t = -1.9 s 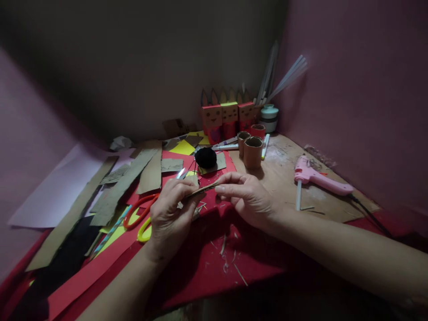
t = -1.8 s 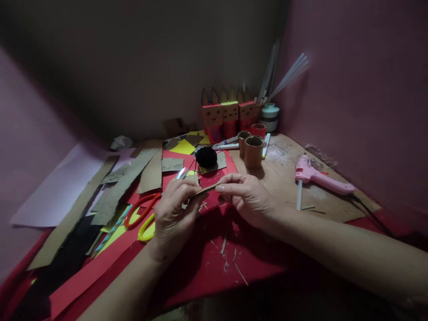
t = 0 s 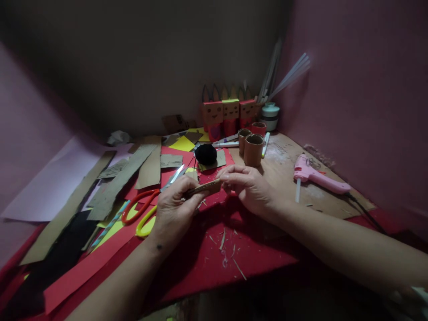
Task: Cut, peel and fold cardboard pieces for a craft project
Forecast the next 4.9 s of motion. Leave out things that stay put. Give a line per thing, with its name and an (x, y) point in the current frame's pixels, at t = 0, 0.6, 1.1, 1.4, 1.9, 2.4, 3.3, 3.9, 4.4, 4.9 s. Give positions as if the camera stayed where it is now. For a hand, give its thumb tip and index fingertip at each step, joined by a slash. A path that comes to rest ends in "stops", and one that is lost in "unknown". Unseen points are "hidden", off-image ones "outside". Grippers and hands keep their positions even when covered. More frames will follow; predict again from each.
folded brown cardboard piece: (207, 187) (207, 192) (205, 192) (206, 191) (210, 195) (211, 201) (210, 207) (211, 213) (210, 220) (214, 218)
left hand: (209, 190)/(204, 197) (212, 193)/(204, 201) (207, 193)/(204, 196) (209, 193)/(204, 197) (213, 192)/(212, 192) (212, 196)/(213, 200) (210, 194)/(212, 200) (213, 196)/(217, 202) (216, 199)/(217, 209) unknown
right hand: (221, 180)/(224, 180) (221, 185)/(215, 194) (222, 189)/(214, 194) (221, 187)/(218, 193) (220, 191)/(218, 195) (216, 195)/(215, 196) (218, 198)/(213, 202) (213, 197)/(212, 194) stops

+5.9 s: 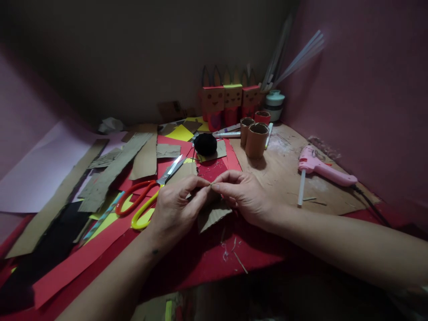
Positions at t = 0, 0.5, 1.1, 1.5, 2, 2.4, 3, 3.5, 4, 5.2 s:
folded brown cardboard piece: (213, 210) (211, 213) (215, 213) (213, 214) (215, 208) (216, 200) (220, 173) (215, 176) (217, 178) (209, 172)
left hand: (208, 188)/(211, 190) (210, 187)/(210, 190) (213, 188)/(211, 192) (214, 188)/(211, 194) (216, 186)/(212, 194) (216, 186)/(209, 197) (214, 185)/(216, 174) (209, 177)/(198, 170) (212, 178)/(210, 181) (188, 178)/(176, 179)
right hand: (211, 186)/(216, 188) (212, 185)/(216, 188) (212, 190)/(216, 189) (219, 193)/(216, 184) (214, 183)/(222, 185) (214, 178)/(219, 184) (219, 169)/(214, 171) (219, 167)/(206, 173) (214, 175)/(206, 177) (229, 184)/(211, 155)

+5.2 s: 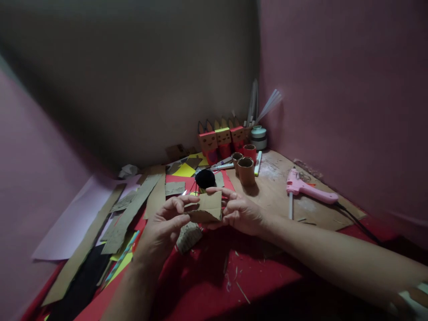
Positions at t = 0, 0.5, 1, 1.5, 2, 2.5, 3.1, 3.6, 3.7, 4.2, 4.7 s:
folded brown cardboard piece: (208, 207) (212, 207) (215, 206) (208, 221) (222, 224) (226, 221) (228, 214) (209, 209) (206, 207) (203, 207) (201, 205)
left hand: (191, 215)/(182, 216) (196, 227)/(186, 227) (210, 213)/(202, 199) (207, 220)/(204, 212) (227, 240)/(230, 203) (223, 232)/(230, 206) (225, 231)/(229, 206) (201, 207)/(204, 204) (198, 204)/(201, 202) (195, 203)/(199, 204) (191, 202)/(194, 197)
right hand: (224, 216)/(209, 192) (222, 209)/(216, 189) (220, 196)/(214, 197) (215, 208)/(204, 205) (225, 217)/(212, 198) (225, 212)/(217, 193) (227, 189)/(220, 188) (216, 205)/(211, 195) (211, 218)/(210, 198) (214, 221)/(210, 192) (212, 218)/(220, 204)

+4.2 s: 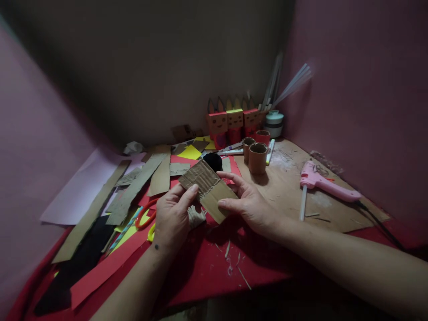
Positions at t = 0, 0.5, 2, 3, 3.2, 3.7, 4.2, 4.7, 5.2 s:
folded brown cardboard piece: (209, 189) (207, 188) (218, 201) (217, 203) (219, 205) (226, 212) (227, 221) (229, 227) (231, 220)
left hand: (200, 185)/(205, 186) (197, 183)/(200, 178) (207, 202)/(216, 192) (216, 199)/(221, 187) (218, 205)/(222, 189) (213, 209)/(229, 190) (223, 222)/(226, 193) (221, 226)/(227, 194) (223, 223)/(233, 195)
right hand: (219, 205)/(218, 175) (218, 202)/(228, 188) (217, 207)/(222, 183) (216, 203)/(218, 189) (216, 199)/(212, 197) (217, 201)/(212, 197) (218, 210)/(211, 178) (219, 216)/(212, 180) (220, 207)/(214, 172)

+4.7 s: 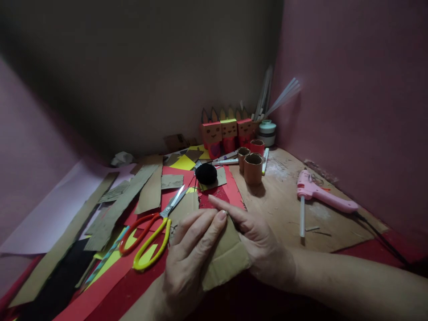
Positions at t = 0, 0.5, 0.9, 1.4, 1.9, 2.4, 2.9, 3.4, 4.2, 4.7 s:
folded brown cardboard piece: (227, 254) (229, 245) (236, 239) (231, 230) (217, 210) (215, 222) (216, 229) (214, 240) (210, 236) (213, 217)
left hand: (218, 253)/(224, 216) (220, 247)/(231, 215) (215, 248)/(237, 224) (236, 252)/(231, 209) (223, 234)/(239, 225) (205, 205)/(209, 202) (209, 218)/(214, 222) (210, 215)/(210, 223) (215, 218)/(212, 222) (213, 214)/(216, 212)
right hand: (216, 240)/(207, 198) (216, 229)/(209, 189) (215, 228)/(208, 188) (226, 202)/(218, 204) (223, 195)/(215, 188) (220, 211)/(212, 178) (213, 214)/(206, 214) (218, 221)/(222, 232) (218, 222)/(232, 237) (215, 214)/(219, 223)

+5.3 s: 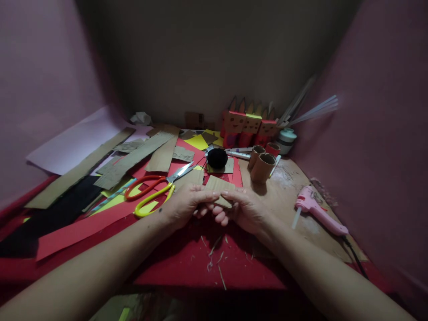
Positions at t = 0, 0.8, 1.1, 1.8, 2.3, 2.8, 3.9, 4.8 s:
folded brown cardboard piece: (220, 192) (222, 190) (222, 188) (220, 202) (216, 211) (215, 202) (222, 191) (231, 191)
left hand: (222, 193)/(212, 211) (225, 195)/(214, 212) (223, 194)/(212, 213) (220, 193)/(220, 198) (222, 202)/(220, 211) (215, 193)/(210, 201) (219, 196)/(205, 206) (165, 188)/(158, 185)
right hand: (219, 192)/(212, 205) (218, 200)/(212, 219) (215, 203)/(216, 217) (208, 214)/(216, 230) (207, 219)/(206, 226) (207, 217)/(218, 232) (221, 198)/(221, 205) (233, 193)/(236, 191)

